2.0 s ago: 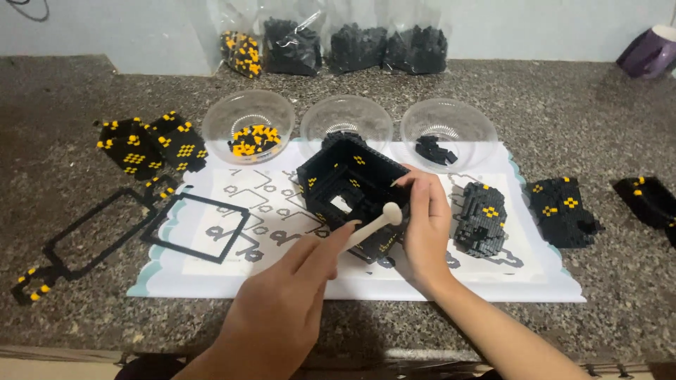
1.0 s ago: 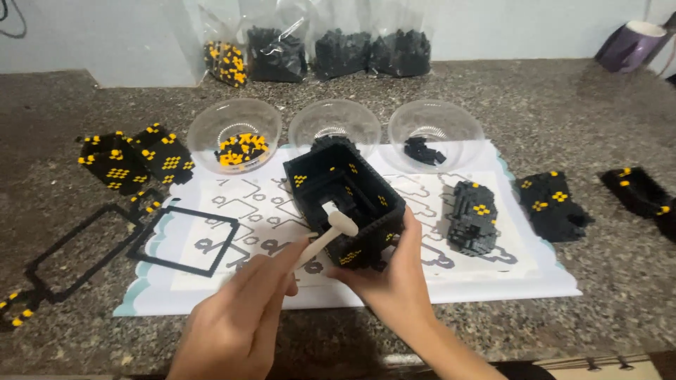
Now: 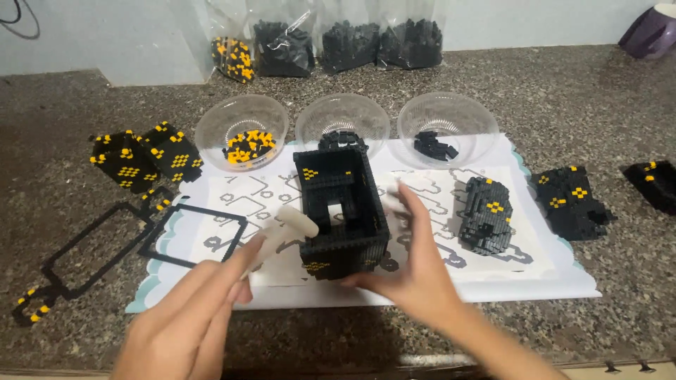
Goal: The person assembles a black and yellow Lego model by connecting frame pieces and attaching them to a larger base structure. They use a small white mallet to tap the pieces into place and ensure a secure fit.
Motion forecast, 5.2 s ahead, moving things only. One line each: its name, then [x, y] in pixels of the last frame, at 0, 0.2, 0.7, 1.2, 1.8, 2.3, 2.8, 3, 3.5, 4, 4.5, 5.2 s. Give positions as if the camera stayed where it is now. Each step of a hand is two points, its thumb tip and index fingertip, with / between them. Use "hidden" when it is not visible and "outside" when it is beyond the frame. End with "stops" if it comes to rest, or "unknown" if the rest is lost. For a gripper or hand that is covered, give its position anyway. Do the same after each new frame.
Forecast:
small white mallet: [279, 236] [286, 235] [308, 240] [307, 236] [290, 232] [257, 190] [262, 207] [264, 211] [271, 219] [282, 226] [283, 220] [300, 217]
large black and yellow open box Lego structure: [341, 214] [341, 213] [336, 207] [328, 207] [327, 210] [333, 218] [348, 200] stops
left hand: [220, 295]/[263, 251] [223, 303]/[271, 249] [240, 287]/[282, 233] [246, 287]/[287, 238] [252, 279]/[274, 244] [238, 232]/[253, 200] [223, 258]/[247, 207] [225, 273]/[250, 221] [220, 279]/[252, 222] [228, 282]/[266, 225] [217, 287]/[262, 231] [248, 268]/[282, 215]
right hand: [346, 287]/[398, 183] [363, 291]/[383, 155] [369, 270]/[342, 182] [335, 270]/[336, 196] [358, 190]/[322, 180] [352, 248]/[393, 163] [345, 228]/[381, 178] [342, 228]/[380, 176] [339, 230]/[385, 161] [340, 229]/[387, 163] stops

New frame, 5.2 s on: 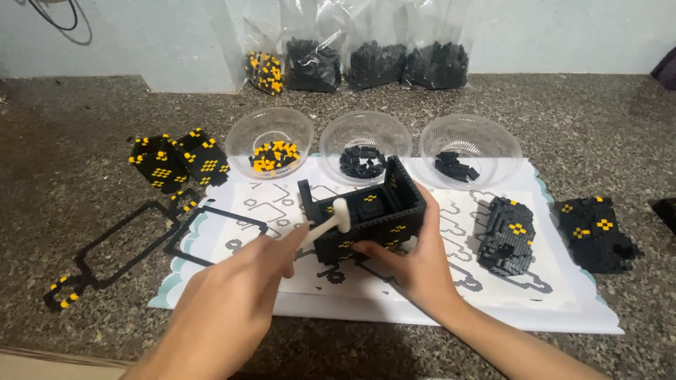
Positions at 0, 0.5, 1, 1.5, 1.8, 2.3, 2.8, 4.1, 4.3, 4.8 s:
small white mallet: [322, 228] [316, 230] [335, 224] [330, 225] [329, 227] [318, 227] [332, 221] [284, 223] [262, 186] [291, 192]
left hand: [269, 274]/[305, 225] [260, 283]/[297, 227] [285, 278]/[318, 224] [278, 270]/[309, 225] [273, 277]/[308, 231] [265, 269]/[302, 224] [276, 273]/[312, 227] [242, 274]/[267, 226] [227, 232]/[249, 188] [241, 236]/[274, 191]
right hand: [360, 246]/[407, 185] [359, 247]/[408, 183] [358, 252]/[416, 182] [359, 256]/[428, 184] [369, 246]/[381, 205] [373, 239]/[374, 220] [372, 240]/[374, 217] [371, 242]/[376, 220] [370, 244]/[401, 183] [371, 249]/[411, 170]

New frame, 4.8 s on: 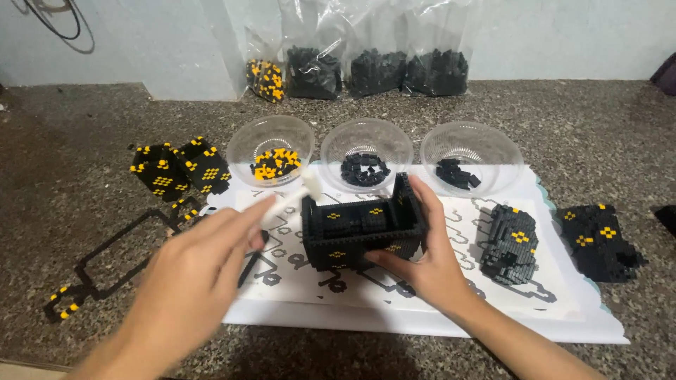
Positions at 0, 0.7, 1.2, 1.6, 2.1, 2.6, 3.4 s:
small white mallet: [290, 202] [356, 228] [349, 234] [354, 236] [346, 231] [362, 233] [316, 235]
left hand: [241, 247]/[274, 200] [302, 266]/[333, 225] [304, 263]/[330, 225] [304, 271]/[331, 229] [309, 271]/[331, 225] [312, 281]/[338, 230] [264, 287]/[294, 231]

